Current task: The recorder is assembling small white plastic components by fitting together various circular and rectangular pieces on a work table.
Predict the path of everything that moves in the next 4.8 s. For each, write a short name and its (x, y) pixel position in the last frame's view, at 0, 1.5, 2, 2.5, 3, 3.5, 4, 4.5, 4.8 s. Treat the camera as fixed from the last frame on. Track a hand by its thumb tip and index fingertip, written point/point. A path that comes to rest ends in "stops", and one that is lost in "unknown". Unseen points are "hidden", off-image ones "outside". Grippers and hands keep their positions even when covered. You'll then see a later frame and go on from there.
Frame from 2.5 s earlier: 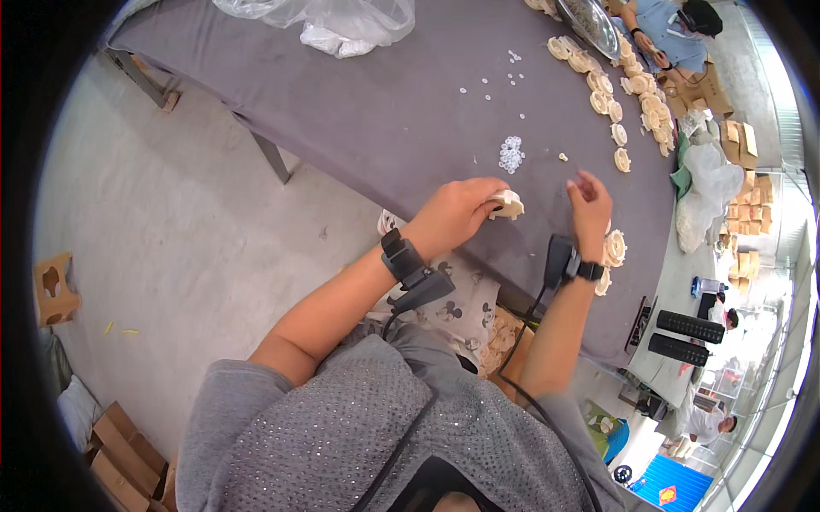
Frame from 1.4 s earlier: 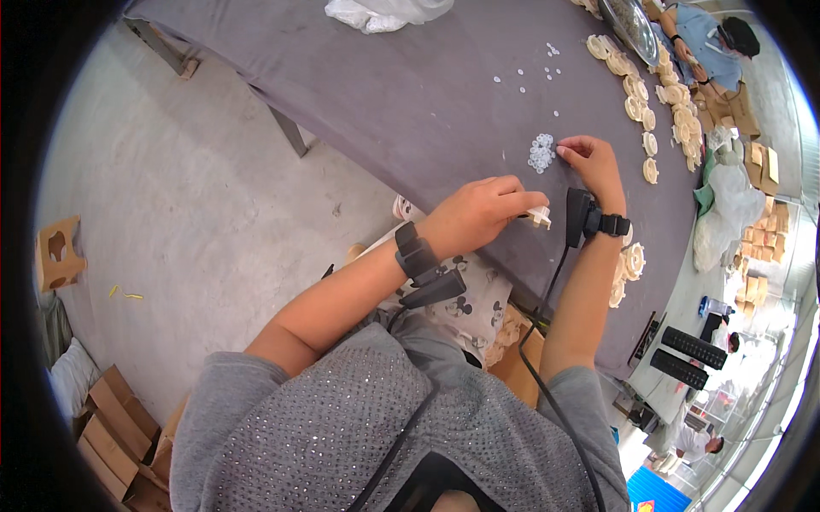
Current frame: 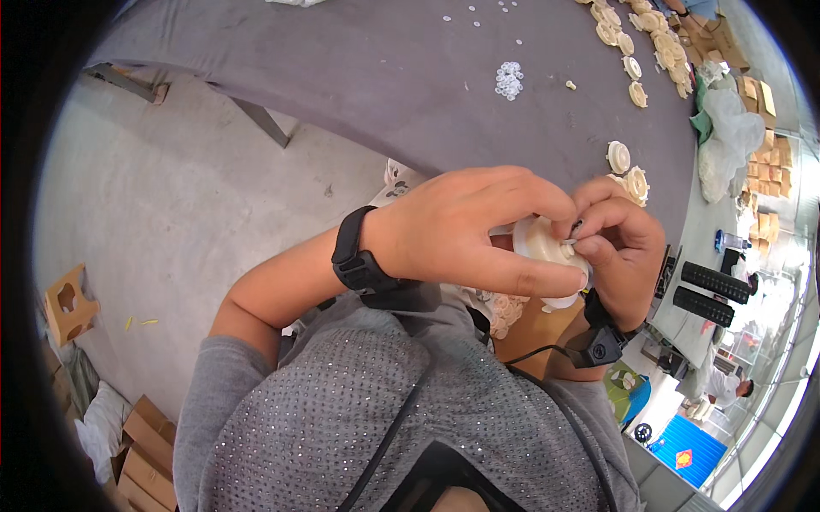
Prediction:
cream round plastic cap: (548, 256) (636, 183) stops
small cream plastic stem: (570, 84) (570, 84) (572, 84) (514, 116) (508, 109) (509, 111) (508, 115) (508, 118) (510, 122)
small metal spring: hidden hidden hidden hidden hidden (571, 127) (531, 131) stops
left hand: (530, 272)/(575, 285) (511, 149)/(529, 127) (504, 138)/(515, 129) (509, 130)/(512, 114) (505, 122)/(507, 111) (504, 123)/(506, 112) (505, 124)/(508, 113) (504, 132)/(511, 115) (503, 134)/(515, 116)
right hand: (566, 251)/(572, 234) (656, 194)/(663, 193) (573, 89)/(579, 85) (526, 131)/(526, 111) (571, 122)/(577, 118) (571, 128)/(578, 120) (542, 135)/(537, 124) stops

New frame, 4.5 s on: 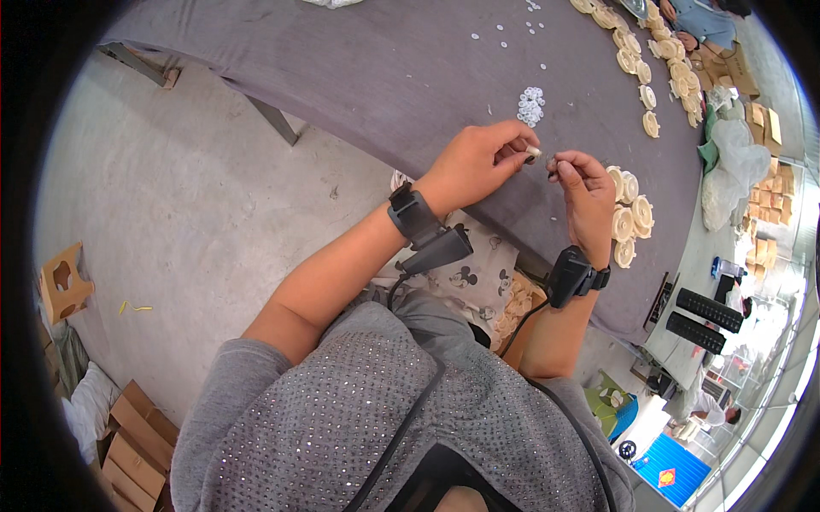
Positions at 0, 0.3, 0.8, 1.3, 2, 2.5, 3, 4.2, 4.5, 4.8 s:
cream round plastic cap: (651, 124) (651, 124) (651, 124) (651, 124) (651, 124) (640, 122) (667, 205) (640, 222) (642, 230) (637, 229)
small cream plastic stem: (533, 151) (535, 155) (533, 160) (548, 169) (593, 199) (585, 195) (695, 254) (684, 269) stops
left hand: (523, 160)/(532, 143) (522, 162)/(535, 144) (528, 168)/(536, 153) (527, 179)/(533, 161) (637, 124)/(650, 105) (629, 126)/(637, 104) (638, 209)/(678, 183) (632, 248)/(646, 214) (630, 248)/(645, 218) (621, 240)/(642, 218)
right hand: (562, 166)/(556, 156) (556, 166)/(551, 156) (553, 164)/(545, 154) (544, 178)/(535, 170) (567, 196)/(570, 188) (568, 196)/(567, 192) (649, 230)/(661, 227) (628, 250)/(638, 232) (633, 248)/(636, 235) (629, 242)/(634, 234)

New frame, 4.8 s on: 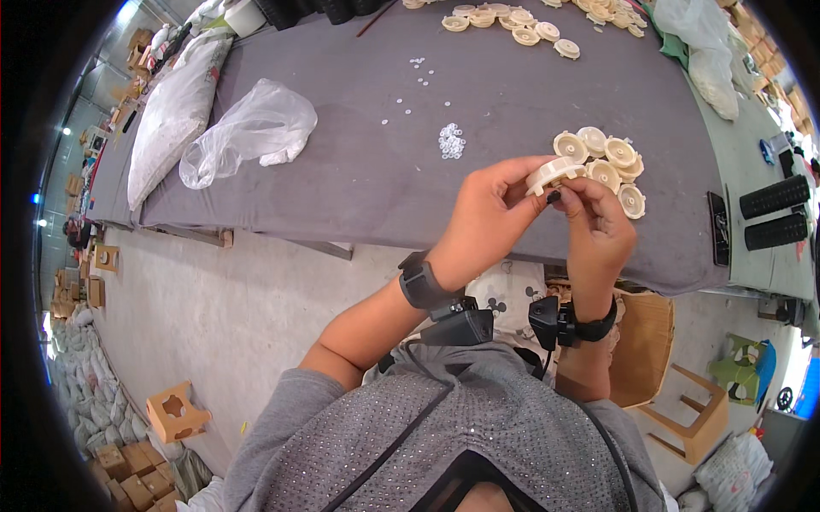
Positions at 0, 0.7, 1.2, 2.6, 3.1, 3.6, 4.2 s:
cream round plastic cap: (553, 175) (535, 187) (530, 186) (511, 194) (497, 198) (509, 207) (526, 210)
small cream plastic stem: (557, 184) (542, 197) (536, 196) (518, 204) (503, 208) (511, 220) (526, 223)
left hand: (548, 196)/(557, 162) (537, 210)/(530, 172) (527, 208)/(524, 180) (511, 213)/(509, 187) (493, 217)/(489, 186) (502, 236)/(498, 191) (515, 230)/(514, 194)
right hand: (564, 192)/(565, 181) (553, 208)/(552, 195) (544, 205)/(545, 193) (526, 210)/(526, 197) (516, 217)/(512, 206) (523, 234)/(526, 218) (531, 232)/(539, 220)

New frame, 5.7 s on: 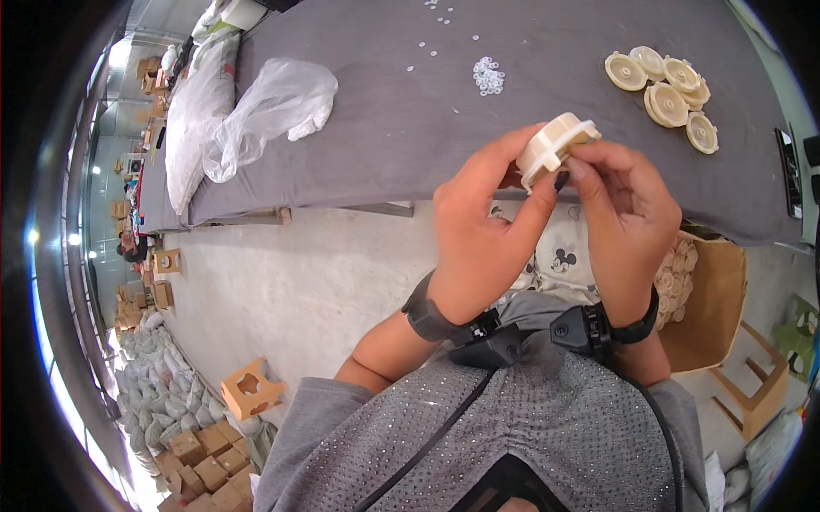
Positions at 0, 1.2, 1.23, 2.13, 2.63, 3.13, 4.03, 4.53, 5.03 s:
cream round plastic cap: (555, 146) (552, 146) (552, 147) (555, 152) (548, 144) (549, 148) (551, 150) (556, 161) (526, 172)
left hand: (555, 178)/(543, 133) (543, 175)/(530, 129) (543, 176)/(530, 129) (559, 182)/(537, 138) (546, 170)/(528, 127) (540, 173)/(525, 129) (552, 178)/(538, 139) (544, 180)/(546, 154) (523, 180)/(527, 158)
right hand: (576, 167)/(576, 151) (586, 184)/(581, 162) (585, 185)/(580, 162) (571, 173)/(571, 157) (584, 171)/(580, 156) (583, 182)/(578, 163) (570, 176)/(571, 160) (568, 182)/(585, 163) (537, 178)/(542, 154)

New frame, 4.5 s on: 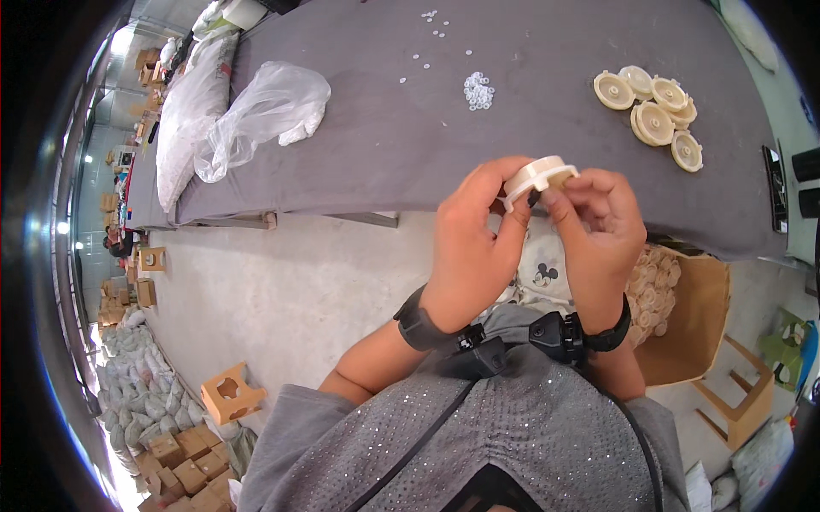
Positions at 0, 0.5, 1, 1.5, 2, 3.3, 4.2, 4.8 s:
cream round plastic cap: (538, 178) (509, 187) (473, 142) (478, 143) (487, 208) (513, 252) hidden hidden
small white washer: hidden hidden hidden (499, 81) (506, 169) hidden hidden hidden
left hand: (525, 195)/(529, 170) (506, 195)/(510, 173) (460, 150)/(458, 129) (465, 153)/(464, 131) (484, 219)/(498, 204) (499, 268)/(514, 265) (412, 252)/(419, 244) (366, 364)/(367, 355)
right hand: (549, 198)/(567, 180) (520, 193)/(526, 170) (508, 82)/(509, 77) (503, 81)/(509, 76) (513, 166)/(510, 152) (536, 244)/(527, 215) (685, 210)/(688, 202) (635, 288)/(630, 286)

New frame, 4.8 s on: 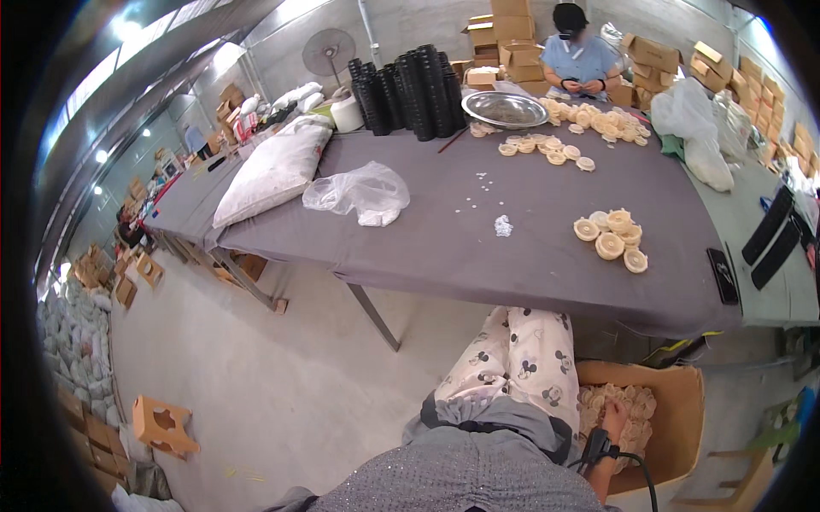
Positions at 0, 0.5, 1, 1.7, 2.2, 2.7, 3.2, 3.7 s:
left hand: (334, 448)/(338, 441) (330, 455)/(331, 450) (373, 484)/(367, 479) (523, 264)/(526, 253) (566, 224)/(568, 209) (581, 230)/(570, 211) (577, 234)/(567, 218) (576, 229)/(567, 211)
right hand: (610, 402)/(605, 402) (599, 398)/(597, 396) (652, 373)/(651, 372) (673, 243)/(674, 242) (665, 198)/(673, 196) (669, 166)/(680, 163) (674, 168)/(678, 166) (690, 192)/(692, 188)

